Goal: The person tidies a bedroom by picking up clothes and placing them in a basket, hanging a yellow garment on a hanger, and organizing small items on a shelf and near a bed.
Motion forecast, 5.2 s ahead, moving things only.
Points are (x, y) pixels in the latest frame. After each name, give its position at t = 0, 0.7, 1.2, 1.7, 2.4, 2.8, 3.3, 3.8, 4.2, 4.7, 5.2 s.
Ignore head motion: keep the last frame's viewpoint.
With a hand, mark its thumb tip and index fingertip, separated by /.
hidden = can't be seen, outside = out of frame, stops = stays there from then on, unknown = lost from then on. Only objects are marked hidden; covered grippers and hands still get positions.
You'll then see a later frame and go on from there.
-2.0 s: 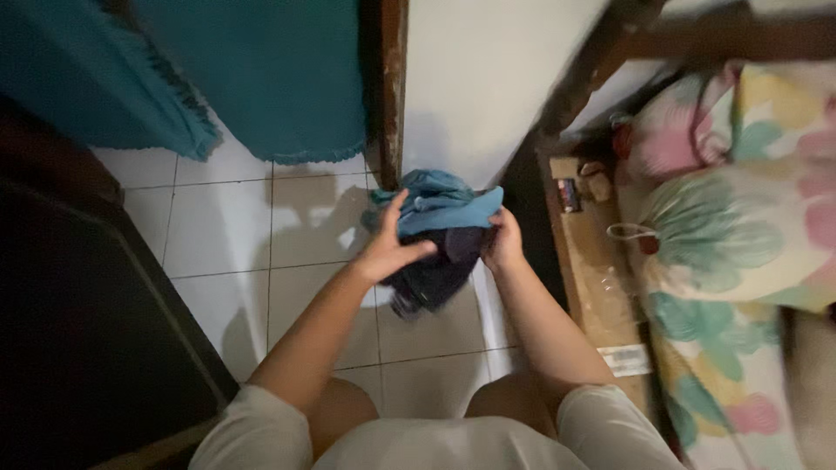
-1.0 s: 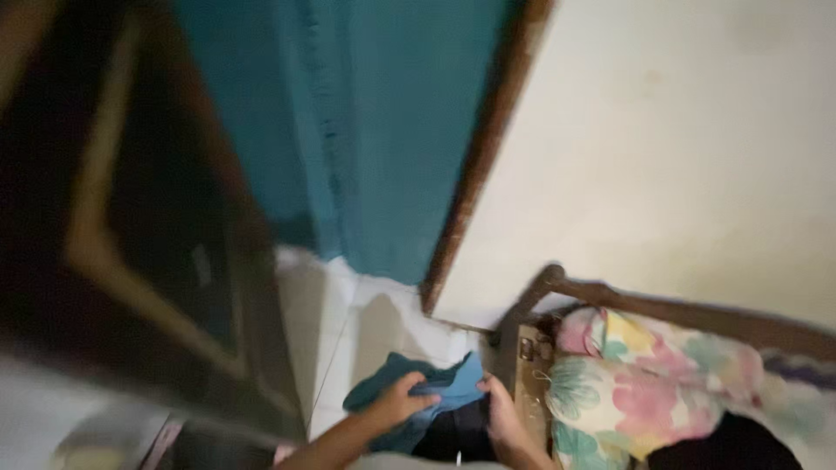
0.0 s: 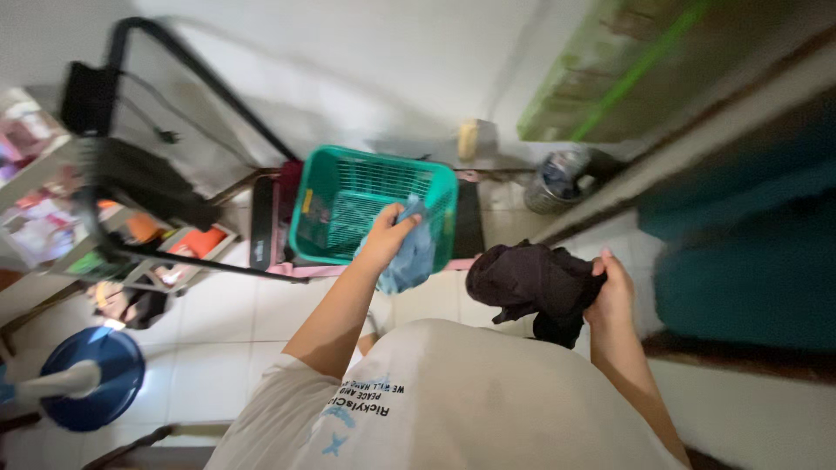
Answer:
light blue garment: (408, 251) (311, 205) (424, 194) stops
black garment: (533, 285) (446, 210) (375, 199) (414, 235) stops
green plastic laundry basket: (370, 209) (370, 209) (370, 209) (370, 209) (367, 206) (374, 220) (373, 218) (415, 226) (447, 224) (435, 223) (428, 219)
left hand: (415, 219)/(409, 223) (297, 170)/(301, 157) (243, 184)/(250, 178) (276, 204)/(280, 200) (312, 214)/(300, 208) (303, 217)/(290, 213) (298, 237)/(289, 237) (335, 207)/(329, 201) (374, 180)/(365, 166) (354, 189)/(352, 181) (340, 220)/(319, 206)
right hand: (608, 253)/(597, 275) (477, 155)/(473, 170) (398, 152)/(395, 151) (438, 198)/(433, 197) (417, 197)/(415, 194) (420, 211)/(421, 205) (443, 224)/(459, 207) (476, 261)/(478, 249) (479, 272)/(487, 265) (433, 250)/(444, 234) (362, 229)/(357, 211)

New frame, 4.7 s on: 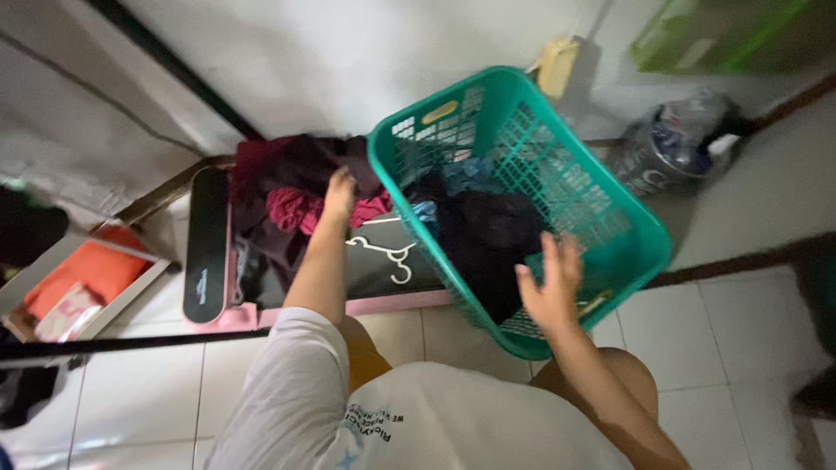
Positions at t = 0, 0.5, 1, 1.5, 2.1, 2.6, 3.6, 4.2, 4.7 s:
green plastic laundry basket: (516, 215) (504, 208) (482, 206) (487, 201) (514, 232) stops
bundle of red and dark maroon clothes: (300, 198) (300, 198) (312, 193) (303, 182) (369, 239) (433, 203) (449, 217) (484, 210) (484, 210)
yellow and gray cloth: (243, 268) (243, 268) (243, 268) (243, 268) (243, 268) (243, 268) (243, 268) (243, 268) (236, 227)
left hand: (354, 171)/(349, 158) (333, 226)/(297, 205) (303, 215)/(253, 222) (286, 169)/(285, 161) (405, 278)/(403, 260) (349, 245)/(302, 205) (404, 162)/(407, 136) (384, 191)/(370, 162) (254, 242)/(240, 235)
right hand: (522, 268)/(546, 235) (373, 236)/(362, 204) (373, 234)/(371, 210) (369, 235)/(369, 212) (377, 236)/(360, 228) (430, 184)/(408, 169) (492, 240)/(492, 221) (555, 205)/(564, 178) (431, 297)/(434, 260)

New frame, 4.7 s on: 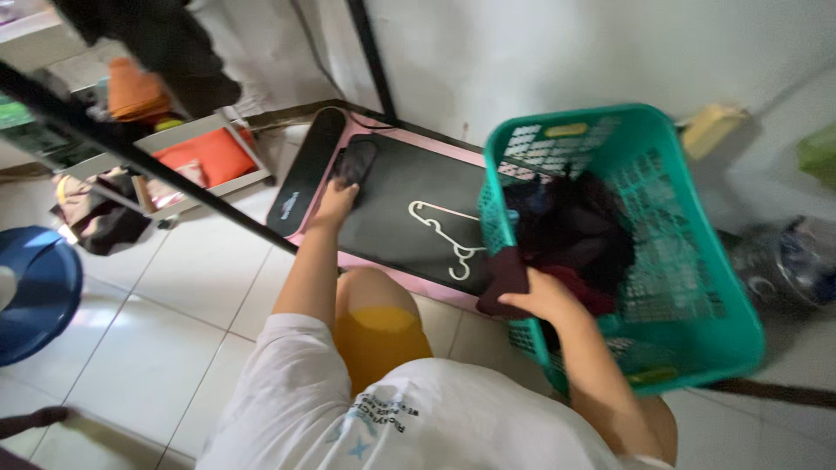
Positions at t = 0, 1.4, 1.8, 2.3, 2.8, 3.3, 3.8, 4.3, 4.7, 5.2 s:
green plastic laundry basket: (614, 248) (593, 233) (608, 238) (605, 248) (555, 227) (506, 177) (505, 177) (502, 179) (501, 190) (502, 195)
yellow and gray cloth: (353, 163) (379, 193) (402, 206) (389, 206) (332, 209) (360, 218) (324, 198) (328, 196) (332, 195) (336, 193)
white and pink hanger: (453, 232) (453, 232) (453, 232) (446, 237) (356, 140) (378, 122) (400, 127) (389, 112) (385, 119) (414, 147)
left hand: (360, 183)/(348, 173) (424, 220)/(427, 216) (447, 238)/(448, 233) (424, 234)/(425, 233) (338, 164)/(326, 180) (386, 169)/(365, 173) (381, 172)/(372, 174) (380, 167)/(370, 175) (379, 171)/(370, 174) (387, 186)/(381, 191)
right hand: (502, 298)/(516, 266) (478, 232)/(487, 209) (503, 254)/(530, 212) (522, 270)/(534, 252) (488, 266)/(494, 256) (492, 259)/(487, 245) (488, 262)/(495, 253) (497, 255)/(505, 251) (494, 254)/(504, 249) (491, 248)/(510, 235)

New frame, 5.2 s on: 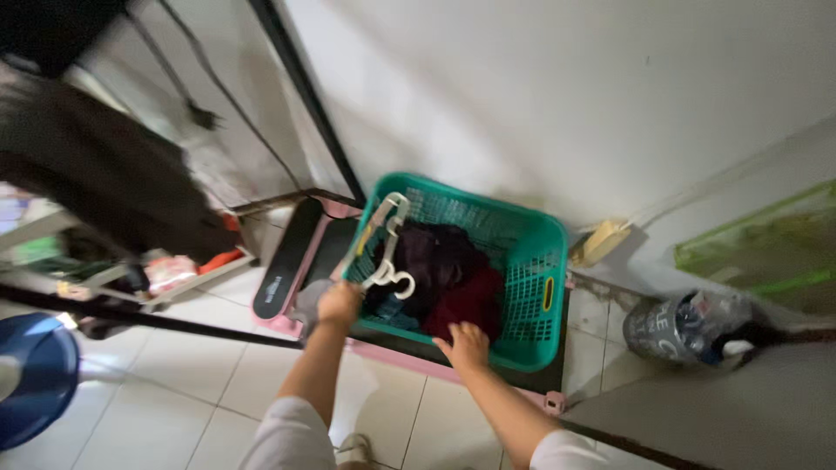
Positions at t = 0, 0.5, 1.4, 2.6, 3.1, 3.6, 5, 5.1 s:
green plastic laundry basket: (455, 272) (473, 263) stops
yellow and gray cloth: (311, 303) (316, 361) (172, 404) (582, 208) (773, 204) (516, 171) (649, 140) (643, 144)
white and pink hanger: (375, 255) (345, 333) (444, 299) outside outside outside outside outside
left hand: (353, 288)/(348, 291) (318, 399)/(318, 397) (122, 293)/(129, 277) (622, 115)/(600, 126) outside/(792, 74) outside/(562, 69) outside/(658, 26) outside/(653, 33)
right hand: (435, 340)/(451, 328) (443, 412)/(457, 375) (596, 393)/(600, 372) outside outside unknown

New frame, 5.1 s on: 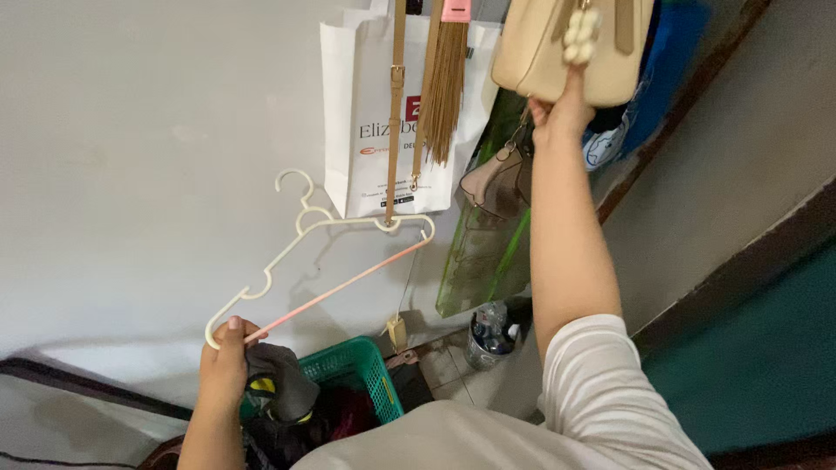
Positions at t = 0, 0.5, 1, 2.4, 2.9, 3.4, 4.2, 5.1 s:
yellow and gray cloth: (281, 383) (268, 396) (251, 406) (236, 446) (253, 455) (215, 447) outside outside
white and pink hanger: (324, 257) (313, 261) (287, 267) (239, 292) (245, 300) (310, 354) outside outside
stick broom with pink handle: (445, 68) (445, 68) (439, 69) (374, 205) (336, 327) (391, 369) outside outside
left hand: (234, 319)/(260, 337) (222, 328)/(250, 344) (196, 343)/(226, 357) (161, 390)/(201, 392) (188, 386)/(226, 387) (220, 362)/(229, 385) outside outside
right hand: (579, 59)/(566, 69) (468, 155)/(462, 157) (423, 103)/(459, 93) (396, 264)/(400, 270) (386, 355)/(386, 340) (418, 428)/(428, 410) outside outside

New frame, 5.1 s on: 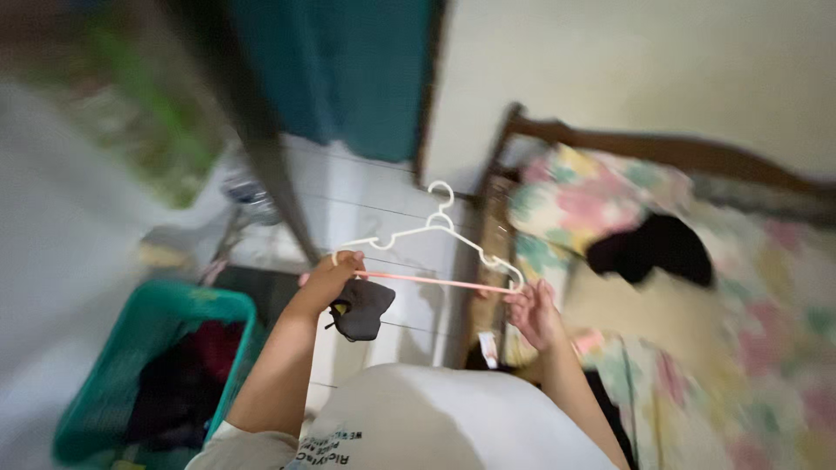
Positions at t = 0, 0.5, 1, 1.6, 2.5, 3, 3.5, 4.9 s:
yellow and gray cloth: (359, 308) (260, 321) (185, 297) (196, 264) (53, 224) (119, 251) (151, 296) (122, 284)
white and pink hanger: (431, 255) (278, 201) (177, 186) (112, 240) (139, 200) (139, 216) (125, 255) (104, 231)
left hand: (356, 255)/(358, 276) (223, 244)/(244, 260) (119, 243)/(150, 252) (52, 277)/(85, 287) (73, 280)/(112, 284) (54, 306)/(88, 306) outside/(39, 333) (67, 321)/(83, 305)
right hand: (534, 282)/(518, 292) (383, 255)/(380, 255) (190, 284)/(190, 274) (184, 226)/(183, 218) (15, 181)/(47, 161) (121, 222)/(72, 192) (187, 235)/(208, 225) (178, 203)/(206, 203)

